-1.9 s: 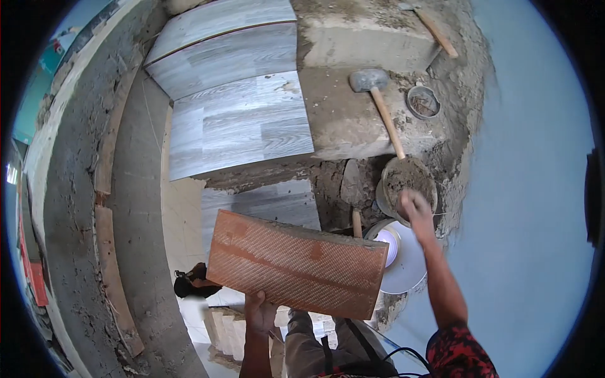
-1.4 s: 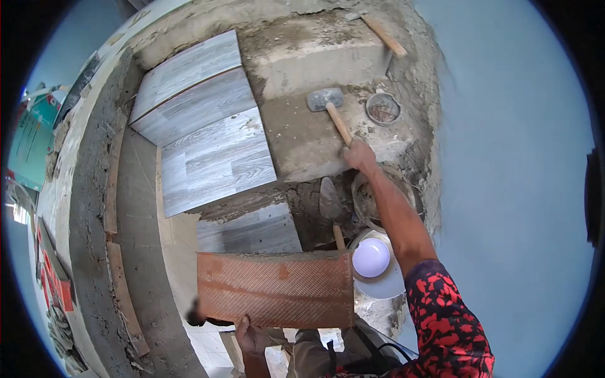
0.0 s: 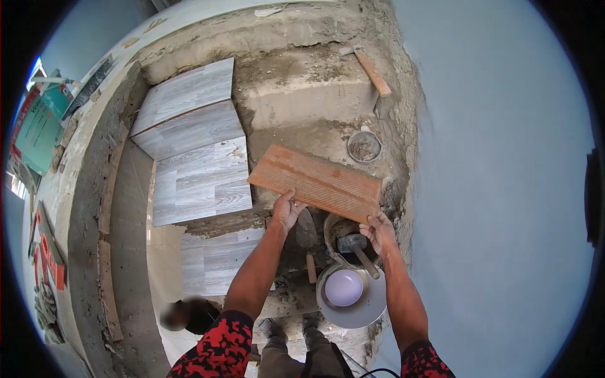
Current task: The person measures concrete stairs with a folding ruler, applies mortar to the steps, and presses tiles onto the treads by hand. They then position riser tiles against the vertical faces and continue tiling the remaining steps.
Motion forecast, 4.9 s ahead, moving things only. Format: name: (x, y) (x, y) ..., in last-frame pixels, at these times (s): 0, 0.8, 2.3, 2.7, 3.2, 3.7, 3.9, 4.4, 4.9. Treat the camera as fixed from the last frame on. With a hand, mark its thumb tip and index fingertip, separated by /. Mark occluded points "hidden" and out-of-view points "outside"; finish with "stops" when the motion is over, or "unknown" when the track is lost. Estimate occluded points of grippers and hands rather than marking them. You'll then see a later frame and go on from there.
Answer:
rectangular tile with terracotta back and grey face: (317, 183) (324, 169) stops
left hand: (293, 188)/(297, 184) (314, 181)/(314, 189) (228, 313)/(230, 313) unknown
right hand: (370, 216)/(368, 212) (378, 190)/(375, 184) (345, 307)/(345, 305) (305, 343)/(307, 334) (302, 327)/(308, 326) (327, 318)/(325, 311) (312, 298)/(310, 291) (262, 237)/(265, 231) (241, 200)/(244, 203)

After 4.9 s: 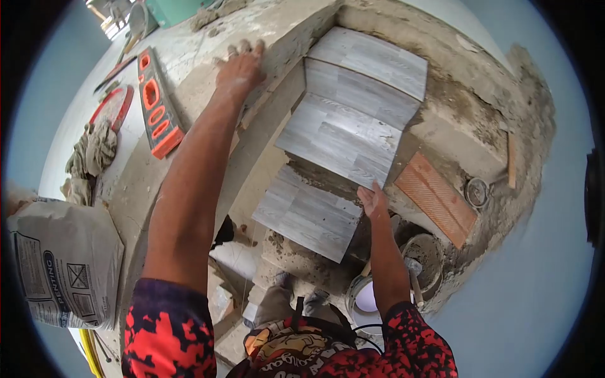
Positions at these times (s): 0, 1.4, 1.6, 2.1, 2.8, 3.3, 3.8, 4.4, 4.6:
left hand: (260, 75)/(261, 43) (253, 65)/(254, 44) (253, 65)/(256, 43) (259, 72)/(260, 41) (255, 67)/(257, 40) (253, 65)/(257, 40) (254, 67)/(259, 42) (258, 71)/(258, 40) (258, 70)/(259, 40)
right hand: (375, 182)/(370, 183) (344, 163)/(359, 142) (353, 146)/(370, 128) (381, 158)/(396, 149) (412, 88)/(423, 94) (413, 84)/(426, 87) (408, 100)/(419, 96) (412, 98)/(419, 92) (414, 97)/(421, 92)

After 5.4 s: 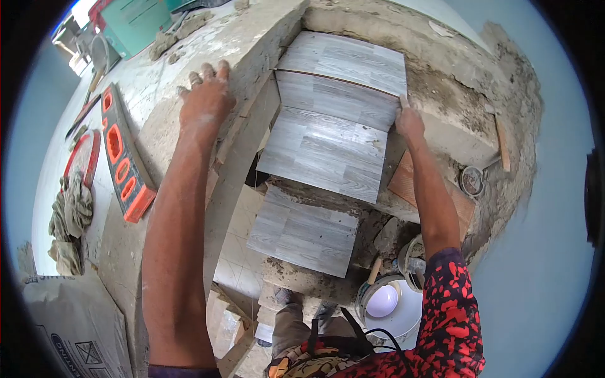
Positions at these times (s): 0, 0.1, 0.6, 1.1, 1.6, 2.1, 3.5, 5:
rectangular tile with terracotta back and grey face: (408, 181) (408, 181) (433, 196) (435, 197) (437, 198) (435, 197) stops
right hand: (398, 110)/(402, 98) (394, 131)/(400, 117) (423, 205)/(433, 193) (421, 204)/(431, 193) (422, 204)/(431, 194) (422, 204)/(432, 193) (422, 204)/(431, 192) (450, 224)/(451, 223)

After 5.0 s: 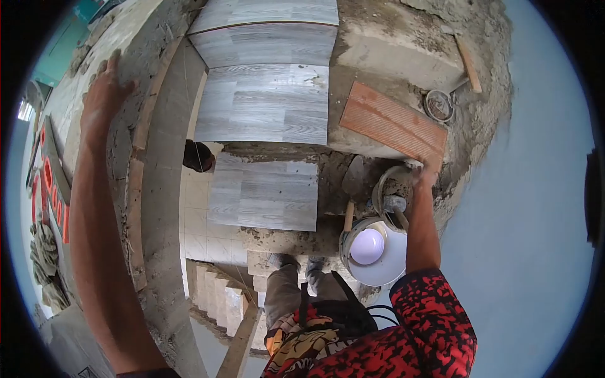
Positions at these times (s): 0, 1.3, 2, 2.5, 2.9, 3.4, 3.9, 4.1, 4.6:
rectangular tile with terracotta back and grey face: (394, 125) (334, 214) (263, 197) (256, 175) (257, 163) (258, 150) stops
left hand: (128, 82)/(117, 50) (119, 87)/(112, 61) (114, 84)/(111, 58) (115, 81)/(110, 58) (128, 81)/(118, 52) (123, 85)/(112, 56) (125, 89)/(113, 59) (132, 80)/(119, 51) (134, 77)/(122, 49)
right hand: (421, 155)/(423, 154) (375, 216)/(374, 206) (287, 207)/(288, 206) (278, 182)/(280, 182) (276, 161)/(280, 161) (276, 142)/(281, 146) (277, 142)/(277, 145) (279, 142)/(279, 143) (320, 261)/(321, 255)

